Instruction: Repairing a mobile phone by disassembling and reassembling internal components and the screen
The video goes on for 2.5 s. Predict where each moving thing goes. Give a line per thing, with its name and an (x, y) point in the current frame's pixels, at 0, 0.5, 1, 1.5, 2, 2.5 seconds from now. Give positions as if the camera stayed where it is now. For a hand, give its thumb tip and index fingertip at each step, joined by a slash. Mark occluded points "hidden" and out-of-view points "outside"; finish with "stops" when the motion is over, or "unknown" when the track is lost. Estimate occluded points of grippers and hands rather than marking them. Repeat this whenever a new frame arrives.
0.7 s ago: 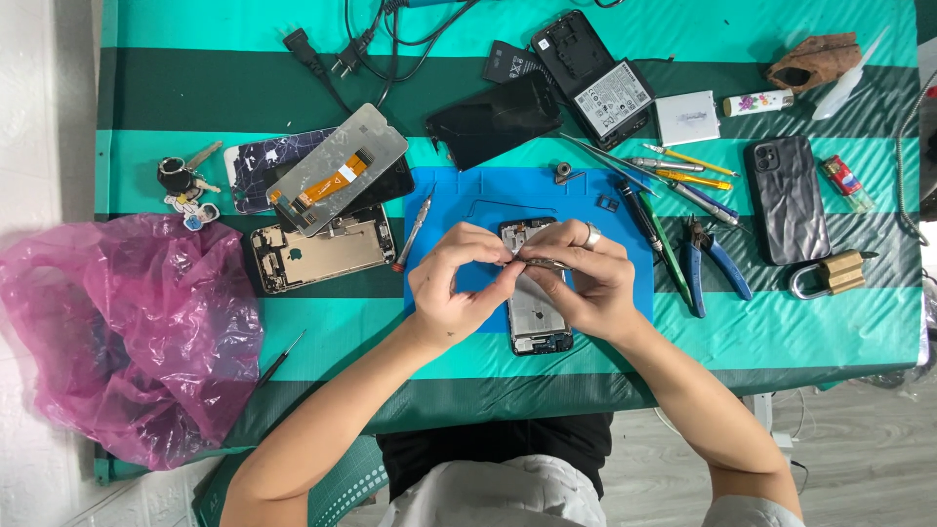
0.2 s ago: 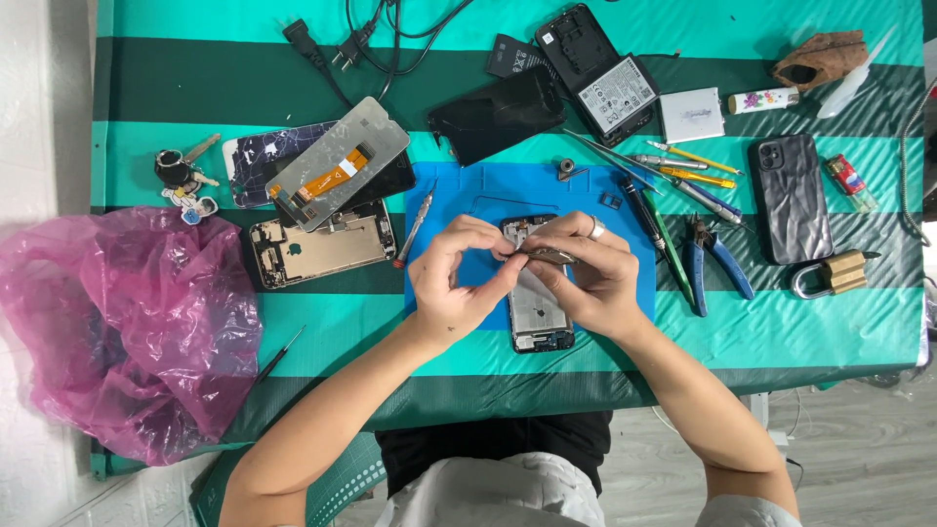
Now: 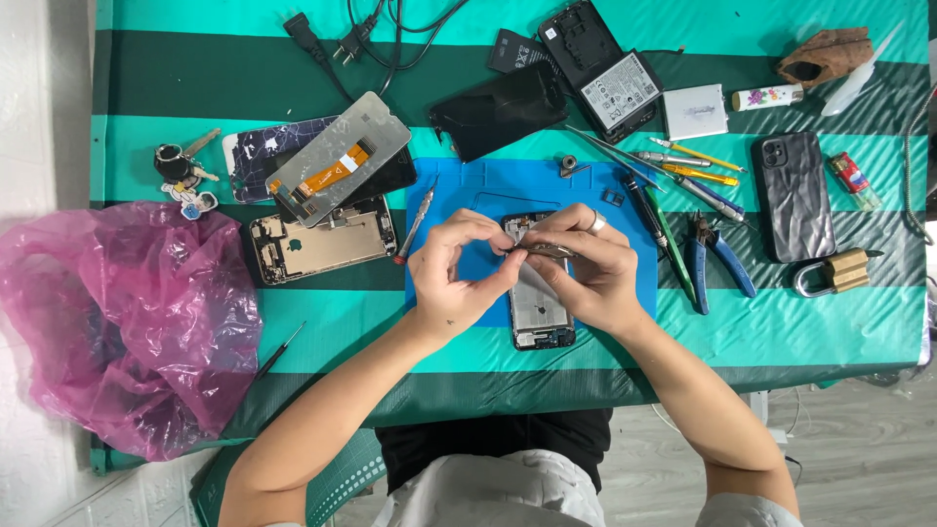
small phone motherboard: (540, 249) (539, 231) (546, 222) (538, 233) stops
left hand: (525, 247)/(498, 237) (521, 234)/(497, 213) (529, 254)/(520, 189) (515, 252)/(523, 201) (510, 256)/(522, 206) (511, 258)/(521, 197)
right hand: (528, 255)/(530, 238) (551, 231)/(544, 221) (562, 219)/(570, 190) (555, 264)/(551, 208) (553, 259)/(551, 220) (551, 257)/(548, 216)

